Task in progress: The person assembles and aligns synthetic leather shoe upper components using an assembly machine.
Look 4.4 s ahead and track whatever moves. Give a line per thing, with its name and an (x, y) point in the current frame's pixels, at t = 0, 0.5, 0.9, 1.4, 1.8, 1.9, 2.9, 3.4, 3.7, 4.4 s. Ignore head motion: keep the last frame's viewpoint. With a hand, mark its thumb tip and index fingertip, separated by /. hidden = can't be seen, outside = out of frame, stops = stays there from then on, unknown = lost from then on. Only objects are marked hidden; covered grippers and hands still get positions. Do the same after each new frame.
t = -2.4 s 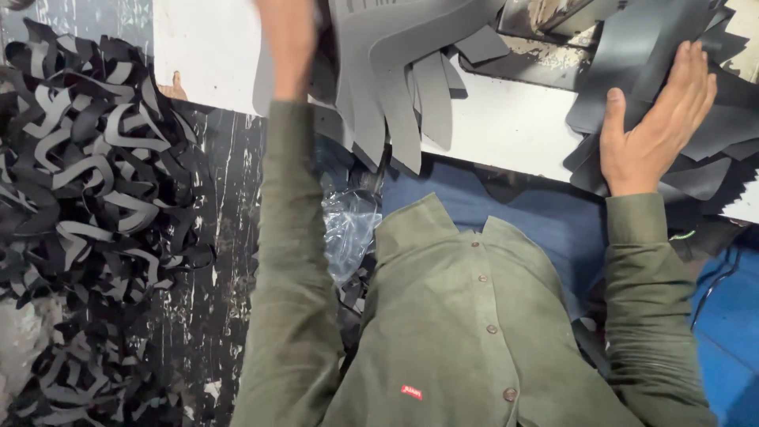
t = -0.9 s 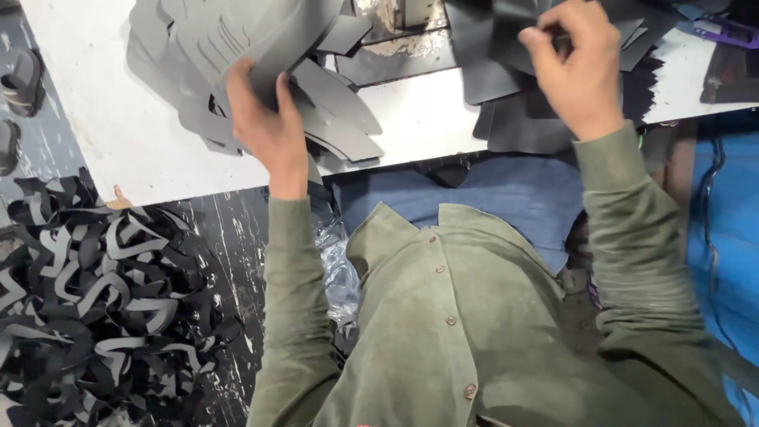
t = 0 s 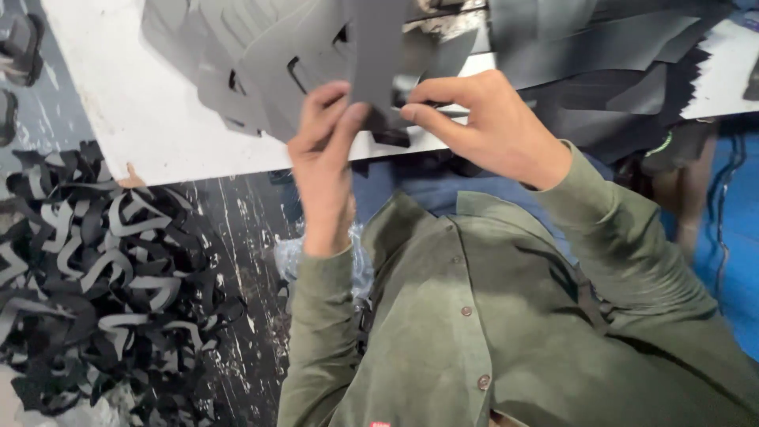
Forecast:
grey L-shaped leather piece: (375, 77) (413, 123) (414, 121) (402, 101) (396, 90) (399, 86) (420, 11) outside (410, 14) outside
black L-shaped leather piece: (403, 101) (390, 147) (388, 137) outside outside outside (396, 12) outside outside outside
left hand: (362, 115)/(362, 100) (381, 4)/outside (424, 1)/outside outside outside outside outside outside outside outside
right hand: (417, 108)/(416, 101) (437, 147)/(430, 143) (431, 141)/(425, 145) (408, 121)/(404, 124) (411, 104)/(406, 101) (418, 94)/(412, 90) outside outside outside outside

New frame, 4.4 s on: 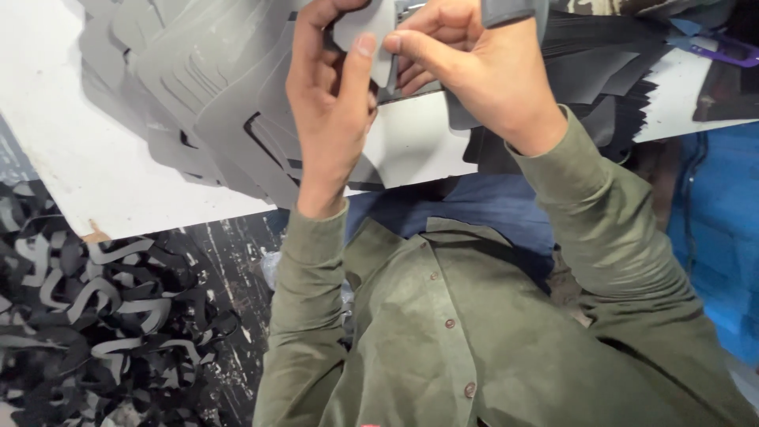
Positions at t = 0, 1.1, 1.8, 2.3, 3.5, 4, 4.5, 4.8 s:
grey L-shaped leather piece: hidden hidden (287, 157) (377, 212) (375, 138) (386, 128) (399, 79) (420, 54)
black L-shaped leather piece: hidden (483, 52) (438, 90) (352, 211) (342, 77) (340, 75) (362, 116) (421, 88)
left hand: (372, 44)/(357, 14) outside (263, 164)/(267, 149) (331, 146)/(372, 121) (392, 67)/(368, 23) (383, 68)/(360, 34) (400, 99)/(374, 59) (381, 48)/(367, 20)
right hand: (401, 39)/(395, 44) (503, 75)/(519, 75) (455, 130)/(448, 124) (420, 248)/(413, 239) (394, 184)/(393, 175) (408, 144)/(412, 135) (441, 63)/(455, 53) (462, 54)/(470, 44)

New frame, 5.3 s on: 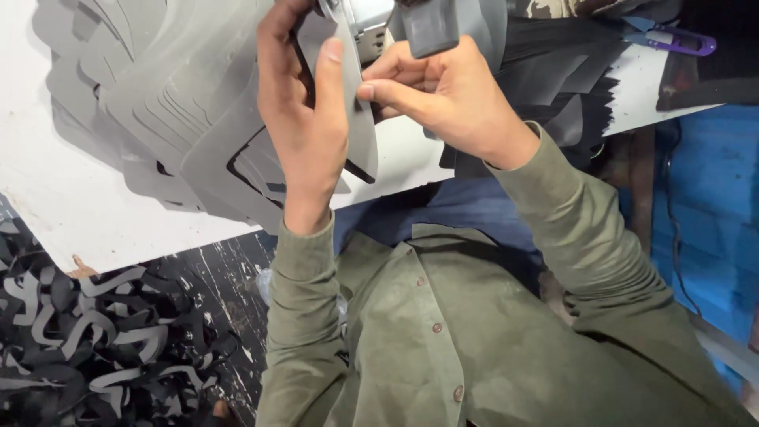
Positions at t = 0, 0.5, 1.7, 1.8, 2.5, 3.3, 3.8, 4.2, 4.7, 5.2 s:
grey L-shaped leather piece: hidden hidden hidden hidden (192, 171) (291, 197) (348, 207) (358, 173) (337, 160) (341, 153)
black L-shaped leather piece: hidden hidden hidden hidden (440, 107) (359, 164) (320, 207) (321, 113) (298, 71) (298, 80)
left hand: (332, 56)/(305, 12) (325, 43)/(309, 11) (306, 7)/(311, 21) (300, 19)/(305, 25) (203, 164)/(183, 159) (275, 200)/(280, 190) (285, 145)/(323, 122) (333, 115)/(326, 76) (324, 69)/(311, 30) (337, 56)/(310, 13)
right hand: (371, 92)/(366, 93) (365, 91)/(359, 92) (400, 66)/(392, 52) (429, 89)/(437, 61) (460, 110)/(469, 97) (378, 175)/(369, 167) (383, 231)/(379, 226) (371, 217)/(373, 212) (352, 198)/(349, 192) (365, 165)/(357, 157)

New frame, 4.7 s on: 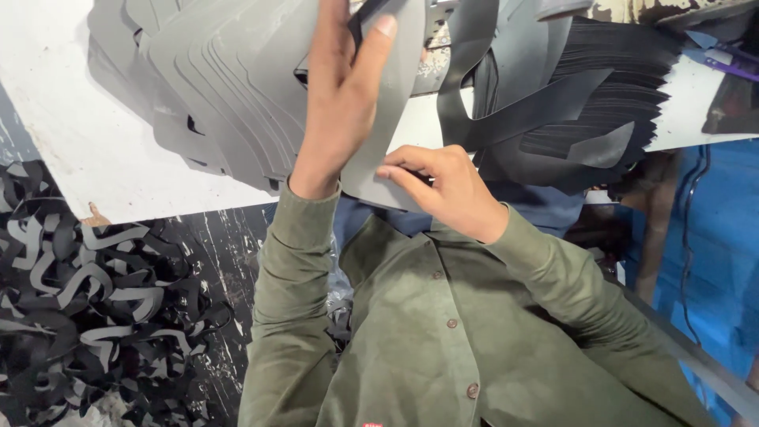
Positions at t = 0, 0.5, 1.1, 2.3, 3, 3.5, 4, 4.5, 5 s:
grey L-shaped leather piece: (382, 130) (389, 122) (405, 74) (410, 54) (409, 6) hidden hidden hidden hidden
black L-shaped leather piece: (357, 26) (357, 36) (384, 109) (398, 133) outside hidden hidden hidden hidden
black L-shaped leather piece: (463, 125) (463, 125) (463, 125) (463, 125) (463, 125) (463, 125) (406, 150) (395, 155) (396, 154)
stack of black leather pieces: (569, 101) (569, 101) (569, 101) (569, 101) (569, 101) (569, 101) (564, 124) (545, 115) (533, 102)
left hand: (388, 27)/outside (404, 15)/outside (423, 91)/(398, 49) outside outside (409, 52)/(395, 35) (385, 147)/(379, 138) (362, 160)/(360, 157) (360, 156)/(357, 150)
right hand: (389, 173)/(385, 168) (412, 139)/(404, 129) (444, 63)/(453, 53) (429, 66)/(421, 65) (437, 19)/(430, 20) (528, 130)/(536, 116) (496, 204)/(528, 129) (503, 176)/(519, 79) (504, 154)/(520, 43)

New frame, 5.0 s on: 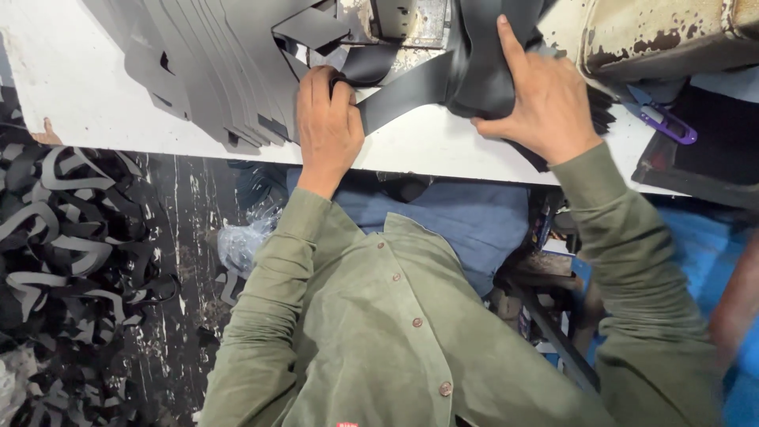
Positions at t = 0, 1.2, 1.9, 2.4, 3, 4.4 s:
black L-shaped leather piece: (382, 104) (371, 106) (344, 134) (396, 101) (328, 145) outside
grey L-shaped leather piece: hidden hidden (258, 47) (246, 83) (342, 113) (360, 74)
stack of black leather pieces: (510, 71) (495, 81) (521, 76) stops
left hand: (348, 102)/(346, 94) (339, 100)/(343, 84) (282, 42)/(244, 1) (231, 72)/(233, 56) (297, 45)/(345, 42) outside
right hand: (479, 125)/(505, 16) (474, 136)/(492, 16) (353, 147)/(366, 137) (419, 107)/(413, 109) (374, 164)/(369, 159) (378, 107)/(371, 109)

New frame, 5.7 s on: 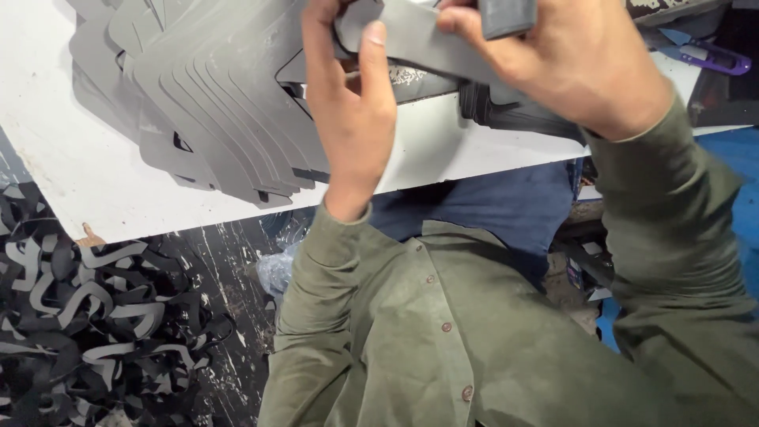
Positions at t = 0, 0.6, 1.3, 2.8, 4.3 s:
black L-shaped leather piece: (397, 63) (332, 37) (381, 105) hidden hidden
grey L-shaped leather piece: (401, 33) (380, 74) (365, 55) hidden hidden
grey L-shaped leather piece: hidden hidden hidden (259, 77) (343, 118)
black L-shaped leather piece: hidden hidden hidden (534, 53) (378, 119)
left hand: (371, 31)/(350, 4) (363, 23)/outside (355, 61)/(346, 19) (257, 89)/(240, 76) (327, 158)/(329, 144)
right hand: (469, 38)/(473, 23) (399, 97)/(390, 95) (392, 76)/(384, 81) (558, 47)/(573, 31) (380, 154)/(375, 149)

